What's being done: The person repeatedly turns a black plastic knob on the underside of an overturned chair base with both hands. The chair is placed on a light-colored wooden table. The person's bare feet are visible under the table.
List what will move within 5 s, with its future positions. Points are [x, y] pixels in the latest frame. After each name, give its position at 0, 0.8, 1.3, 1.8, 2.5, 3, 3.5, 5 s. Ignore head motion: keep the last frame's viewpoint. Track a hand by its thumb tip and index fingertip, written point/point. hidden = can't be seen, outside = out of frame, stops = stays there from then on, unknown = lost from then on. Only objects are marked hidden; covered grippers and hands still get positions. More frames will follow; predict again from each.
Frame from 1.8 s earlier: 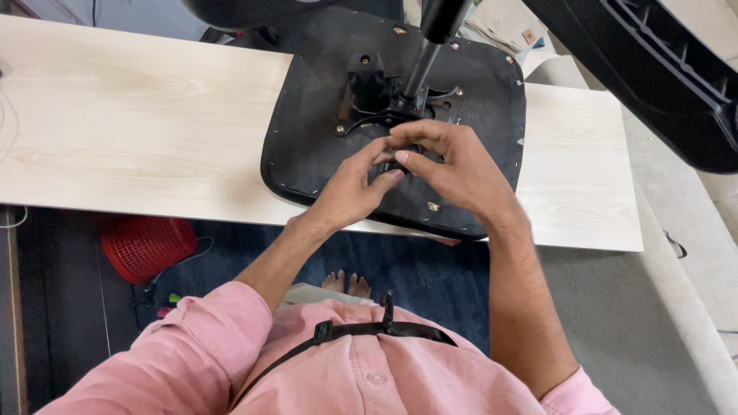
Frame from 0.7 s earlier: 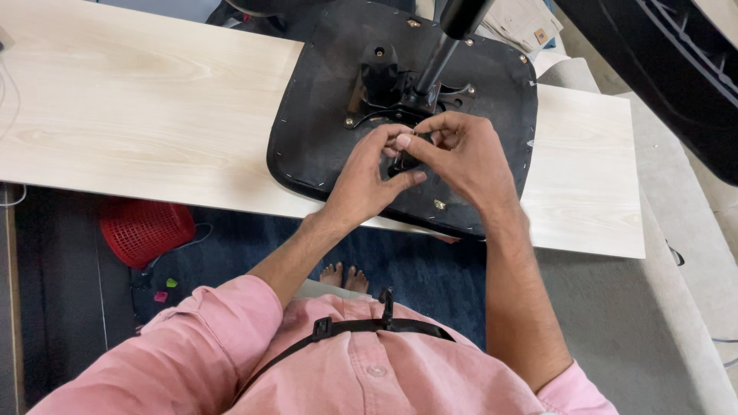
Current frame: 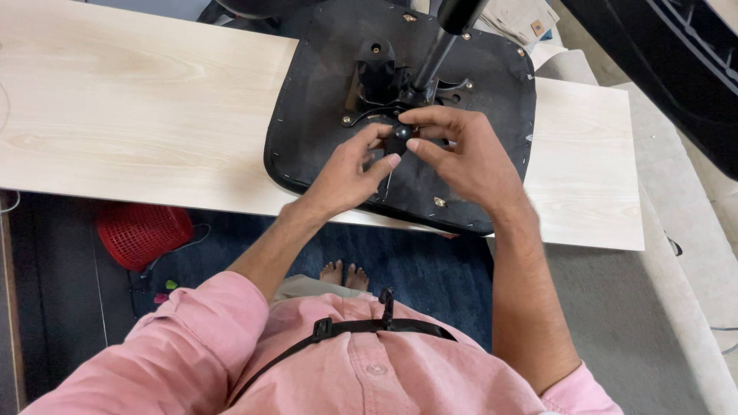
black plastic knob: [398, 141] [399, 154] [413, 148] [405, 154] [405, 143] [405, 144] [398, 149] [402, 150]
left hand: [405, 159]/[404, 130] [422, 171]/[419, 147] [408, 158]/[409, 135] [424, 169]/[412, 135] [413, 159]/[408, 132] [415, 163]/[414, 120] [415, 166]/[394, 117] [426, 165]/[413, 127]
right hand: [410, 146]/[406, 118] [394, 154]/[382, 133] [414, 146]/[405, 130] [399, 149]/[390, 131] [393, 144]/[391, 122] [398, 145]/[392, 122] [403, 141]/[411, 130] [405, 126]/[403, 112]

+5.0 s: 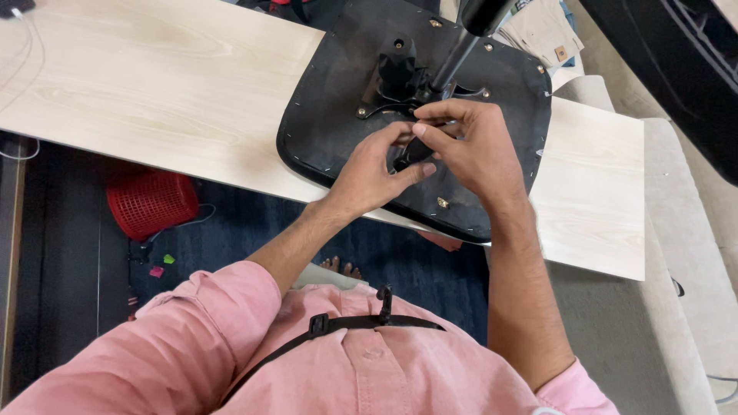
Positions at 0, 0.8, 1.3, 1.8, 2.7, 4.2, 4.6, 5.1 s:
black plastic knob: [413, 151] [415, 140] [413, 146] [415, 146] [417, 138] [425, 142] [418, 151] [426, 135]
left hand: [436, 168]/[426, 129] [424, 160]/[422, 130] [426, 160]/[415, 132] [435, 162]/[416, 137] [431, 155]/[419, 128] [439, 157]/[432, 123] [442, 163]/[433, 127] [441, 164]/[433, 109]
right hand: [418, 127]/[418, 113] [420, 131]/[421, 117] [411, 133]/[415, 121] [414, 130]/[418, 124] [424, 132]/[419, 112] [435, 139]/[431, 123] [425, 144]/[432, 123] [427, 139]/[423, 107]

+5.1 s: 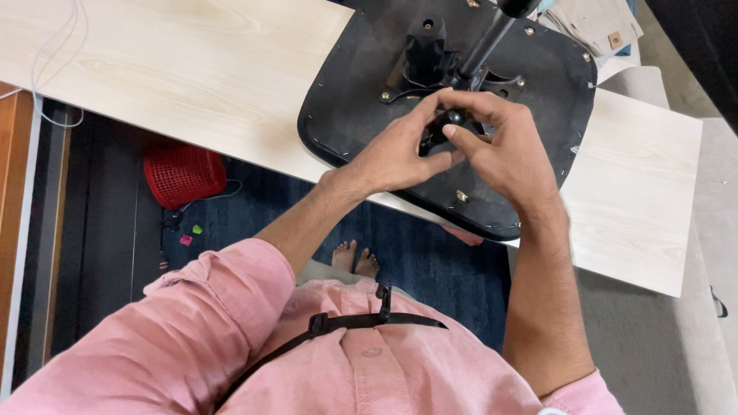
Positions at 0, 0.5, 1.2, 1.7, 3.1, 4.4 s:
left hand: [457, 157]/[452, 100] [449, 141]/[445, 88] [458, 154]/[451, 114] [460, 155]/[441, 91] [454, 146]/[430, 99] [464, 147]/[439, 84]
right hand: [445, 130]/[442, 97] [446, 123]/[443, 103] [442, 128]/[442, 110] [445, 127]/[447, 112] [441, 121]/[445, 104] [438, 120]/[443, 110]

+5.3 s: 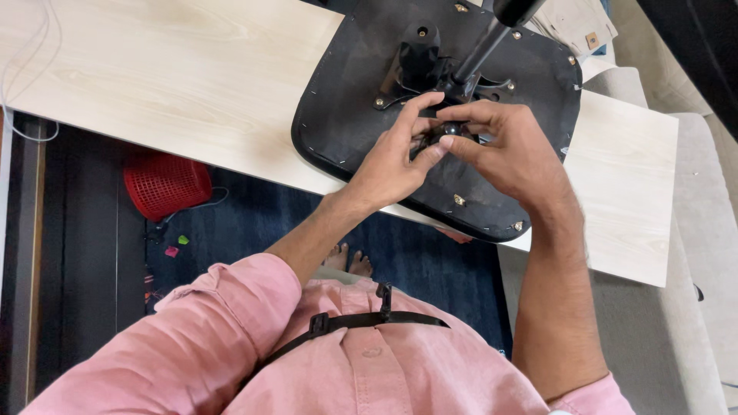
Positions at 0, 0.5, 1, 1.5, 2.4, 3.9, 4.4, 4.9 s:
black plastic knob: [441, 135] [435, 137] [426, 134] [434, 142] [431, 140] [427, 146] [433, 144] [426, 145]
left hand: [448, 148]/[440, 93] [452, 165]/[436, 93] [443, 150]/[430, 94] [453, 159]/[445, 101] [443, 155]/[438, 106] [441, 160]/[439, 111] [444, 159]/[435, 100] [458, 162]/[434, 117]
right hand: [435, 142]/[435, 111] [439, 140]/[450, 122] [433, 130]/[446, 119] [434, 132]/[443, 112] [428, 143]/[437, 118] [433, 139]/[435, 119] [441, 128]/[438, 109] [430, 124]/[442, 129]

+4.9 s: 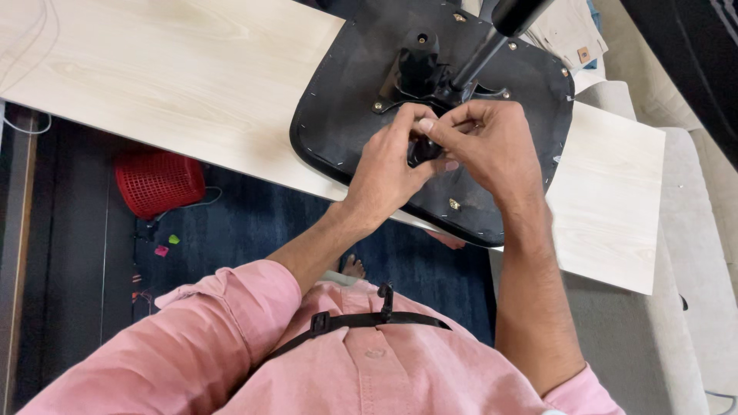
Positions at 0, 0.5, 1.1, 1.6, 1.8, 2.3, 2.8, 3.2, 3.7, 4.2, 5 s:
black plastic knob: [424, 148] [427, 147] [423, 139] [432, 130] [431, 141] [431, 141] [427, 143] [425, 137] [431, 139] [429, 144] [429, 137]
left hand: [455, 164]/[432, 120] [452, 163]/[433, 115] [431, 156]/[430, 99] [434, 148]/[432, 84] [449, 158]/[434, 88] [449, 158]/[435, 102] [445, 157]/[439, 104] [442, 155]/[434, 99] [451, 160]/[435, 86] [447, 160]/[434, 88] [440, 153]/[439, 99]
right hand: [428, 127]/[440, 132] [433, 135]/[445, 129] [419, 138]/[430, 114] [428, 142]/[433, 110] [433, 139]/[447, 121] [442, 132]/[451, 121] [435, 130]/[445, 124] [432, 139]/[444, 126] [436, 135]/[438, 110] [433, 138]/[444, 119] [430, 141]/[429, 118]

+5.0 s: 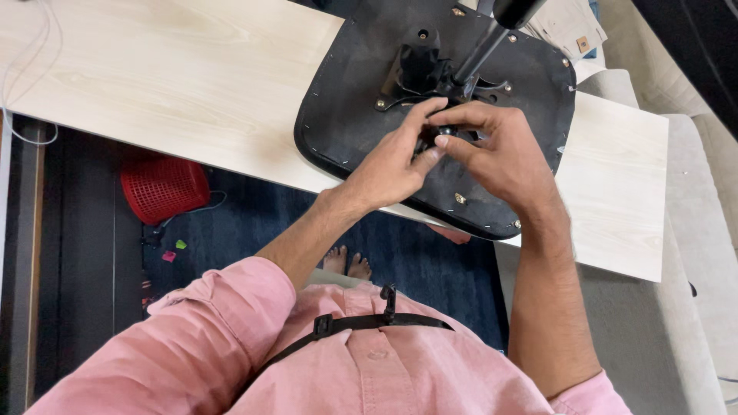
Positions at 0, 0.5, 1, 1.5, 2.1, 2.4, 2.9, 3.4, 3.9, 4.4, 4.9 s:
black plastic knob: [432, 136] [437, 141] [427, 146] [430, 148] [430, 132] [425, 133] [432, 136] [431, 138] [423, 148] [431, 141] [430, 135]
right hand: [434, 141]/[432, 117] [437, 146]/[452, 126] [435, 145]/[448, 128] [437, 132]/[443, 125] [430, 133]/[428, 114] [420, 131]/[433, 111] [431, 132]/[428, 113] [435, 138]/[435, 118] [431, 139]/[442, 127] [434, 139]/[436, 116] [441, 140]/[443, 114]

